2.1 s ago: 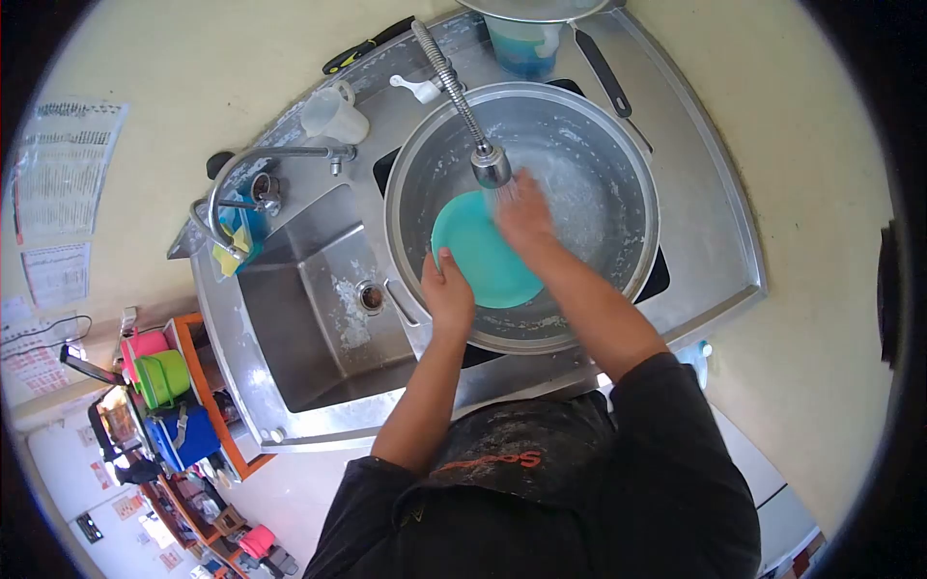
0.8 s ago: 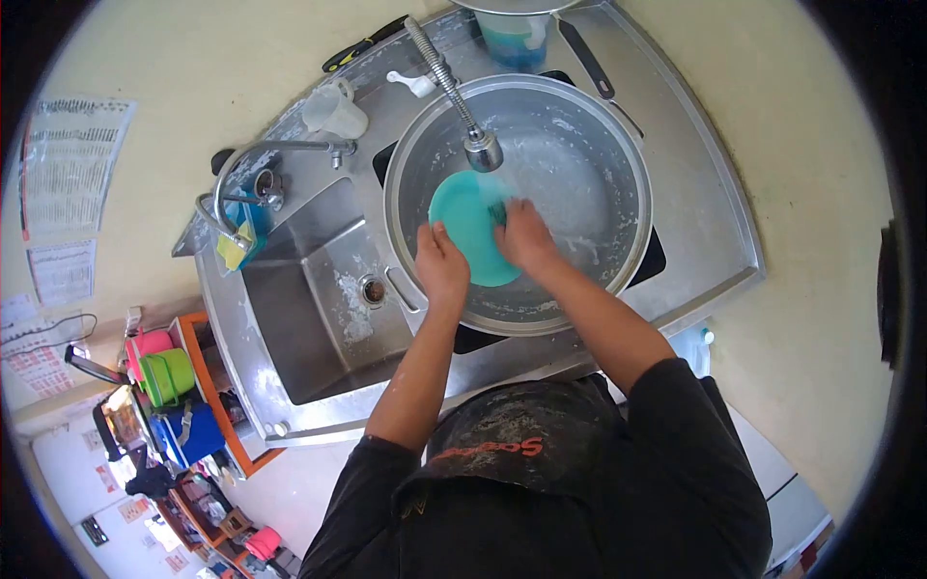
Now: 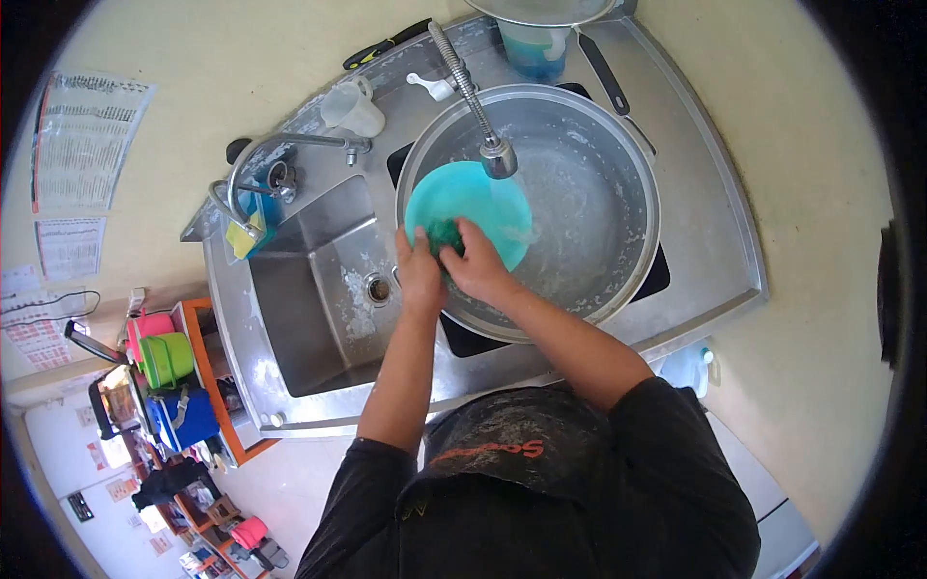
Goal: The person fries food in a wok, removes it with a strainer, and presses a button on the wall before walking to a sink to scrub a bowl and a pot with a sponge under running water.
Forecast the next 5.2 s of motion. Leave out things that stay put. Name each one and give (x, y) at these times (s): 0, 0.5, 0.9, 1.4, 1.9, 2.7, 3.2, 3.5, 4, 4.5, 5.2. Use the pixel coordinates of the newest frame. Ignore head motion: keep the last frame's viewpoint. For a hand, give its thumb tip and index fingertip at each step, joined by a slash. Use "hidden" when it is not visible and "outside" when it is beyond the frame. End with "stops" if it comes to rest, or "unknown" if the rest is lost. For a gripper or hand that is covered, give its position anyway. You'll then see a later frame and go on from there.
turquoise plastic bowl: (466, 213) (442, 231) (468, 227) (491, 273) (484, 258) (446, 261) (457, 260) (443, 266) (424, 262) (454, 263) (419, 264)
green scouring sponge: (445, 236) (455, 266) (492, 252) (563, 226) (576, 188) (526, 217) (507, 206) (496, 234) (491, 203) (433, 235) (642, 180)
left hand: (424, 231)/(423, 218) (398, 232)/(406, 223) (437, 234)/(432, 212) (473, 325)/(499, 317) (432, 245)/(452, 254) (379, 265)/(405, 254) (386, 256)/(411, 244) (375, 255)/(404, 252) (349, 267)/(382, 261) (394, 255)/(422, 264) (363, 265)/(388, 261)
right hand: (446, 254)/(446, 231) (473, 263)/(466, 242) (508, 251)/(504, 229) (547, 225)/(537, 221) (558, 196)/(567, 174) (511, 208)/(514, 215) (497, 203)/(507, 199) (485, 239)/(496, 233) (476, 207)/(483, 203) (446, 233)/(453, 213) (642, 173)/(652, 172)

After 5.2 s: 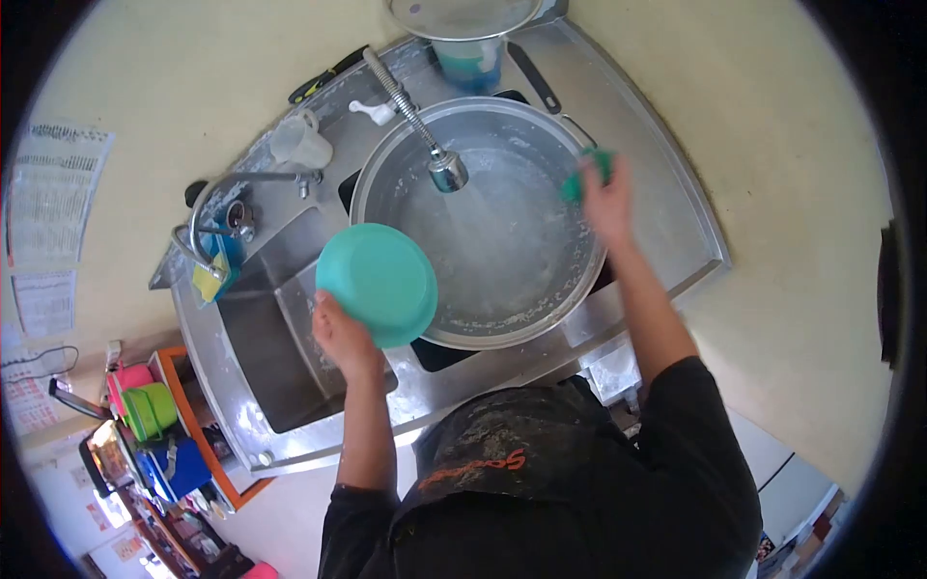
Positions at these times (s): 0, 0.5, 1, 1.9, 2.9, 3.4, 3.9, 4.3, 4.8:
turquoise plastic bowl: (377, 285) (458, 259) (444, 292) (414, 248) (432, 198) (432, 194) (435, 167) (433, 176) (510, 176)
green scouring sponge: (587, 174) (646, 155) stops
left hand: (324, 292)/(347, 286) (462, 257)/(466, 256) (358, 359)/(361, 362) (361, 360)/(362, 355) (384, 353)/(369, 343) (392, 349)/(371, 340) stops
right hand: (582, 166)/(593, 164) (499, 276)/(481, 243) (471, 283)/(449, 265) (431, 245)/(427, 223) (438, 207)/(446, 192) (441, 197)/(446, 195) (452, 164)/(459, 157) (461, 153)/(454, 152) (514, 177)/(511, 166)

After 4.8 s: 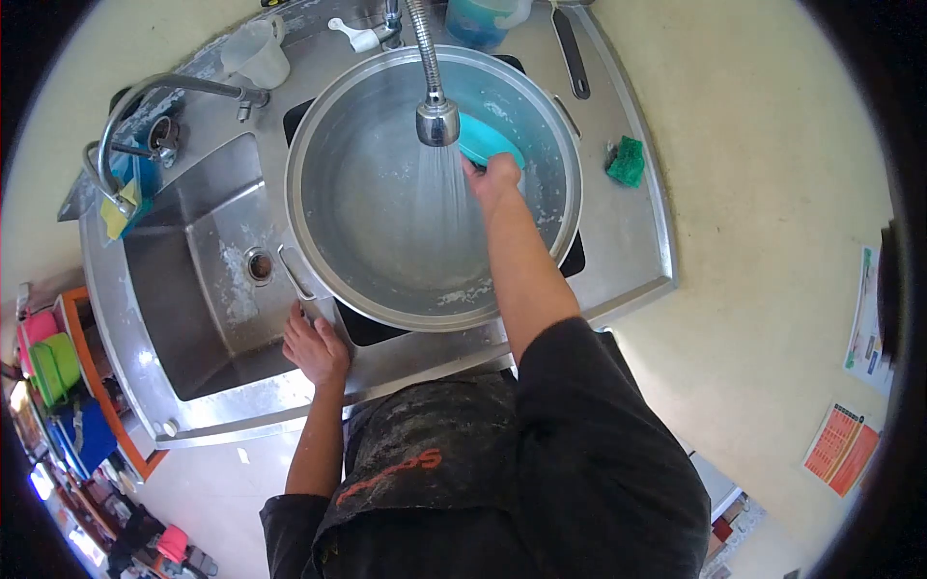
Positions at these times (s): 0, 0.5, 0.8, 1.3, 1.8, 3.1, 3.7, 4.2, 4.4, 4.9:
turquoise plastic bowl: (485, 143) (486, 132) (498, 150) (526, 134) (512, 204) (501, 175) (488, 241) (519, 241) (497, 254) (470, 269)
right hand: (490, 146)/(488, 133) (502, 145)/(499, 129) (521, 158)/(515, 143) (542, 165)/(530, 147) (532, 172)/(509, 157) (517, 137)/(485, 146) (511, 208)/(486, 213) (550, 201)/(514, 209) (528, 227)/(497, 229) (498, 247)/(478, 241)

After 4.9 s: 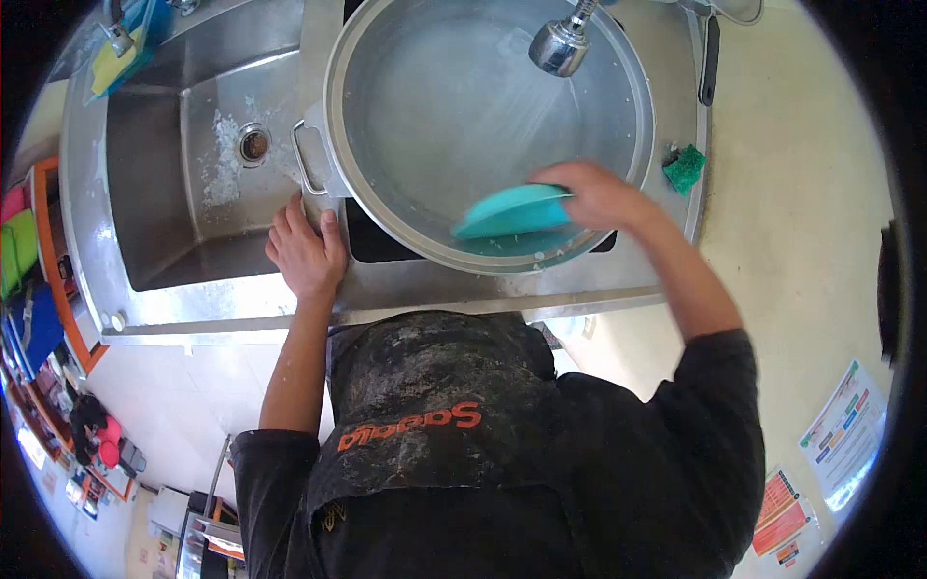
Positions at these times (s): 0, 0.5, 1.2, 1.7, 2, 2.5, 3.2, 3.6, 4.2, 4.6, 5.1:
turquoise plastic bowl: (514, 211) (462, 209) (557, 189) (578, 249) (582, 248) (579, 194) (532, 230) (424, 133) (401, 149) (621, 215) (684, 71)
right hand: (554, 200)/(532, 185) (515, 204)/(489, 182) (610, 184)/(590, 157) (640, 230)/(605, 216) (645, 232)/(603, 217) (641, 201)/(611, 177) (576, 220)/(548, 204) (468, 143)/(458, 118) (446, 153)/(447, 131) (658, 234)/(650, 214) (712, 117)/(706, 124)

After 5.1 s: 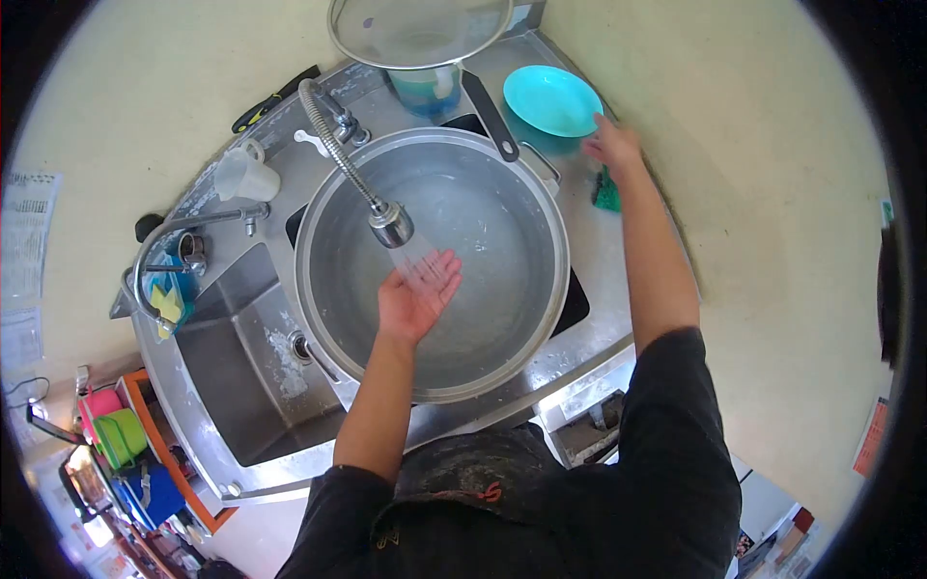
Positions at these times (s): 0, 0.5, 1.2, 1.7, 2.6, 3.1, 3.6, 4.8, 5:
green scouring sponge: (605, 191) (531, 247) (453, 370) (537, 290) (492, 332) (410, 384) (536, 332) (481, 157) (448, 164)
left hand: (399, 259)/(432, 250) (313, 343)/(291, 333) (317, 361)/(299, 339) (319, 355)/(296, 341) (314, 375)/(298, 349) (313, 376)/(298, 346) (313, 374)/(295, 349) (319, 372)/(300, 347) (324, 366)/(302, 344)
right hand: (597, 120)/(606, 126) (536, 249)/(530, 224) (466, 363)/(461, 348) (549, 271)/(546, 263) (493, 340)/(485, 330) (433, 388)/(415, 379) (563, 310)/(553, 325) (480, 160)/(482, 148) (371, 185)/(381, 173)

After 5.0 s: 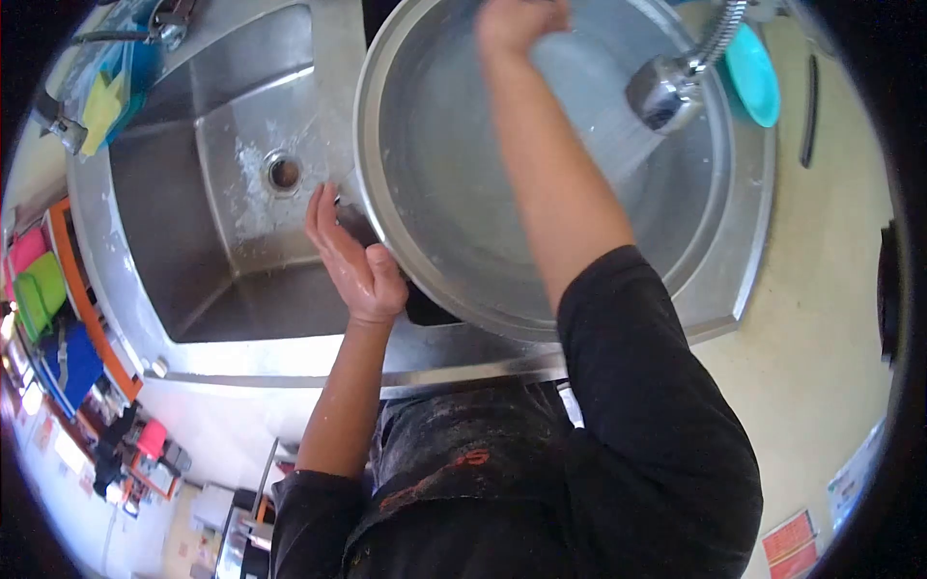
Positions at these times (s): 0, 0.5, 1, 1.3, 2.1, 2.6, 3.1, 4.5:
green scouring sponge: (659, 56) (550, 8) (397, 132) (442, 82) outside (648, 60) (692, 129) (140, 247)
left hand: (381, 249)/(329, 188) (388, 242)/(332, 183) (392, 250)/(334, 182) (381, 259)/(332, 186) (382, 258)/(324, 188) (389, 254)/(330, 187) (389, 255)/(328, 191) (197, 296)/(176, 273)
right hand: (519, 2)/outside (521, 2)/outside (418, 118)/(418, 107) (534, 16)/(533, 5) outside outside (676, 134)/(688, 121) (153, 248)/(115, 215)

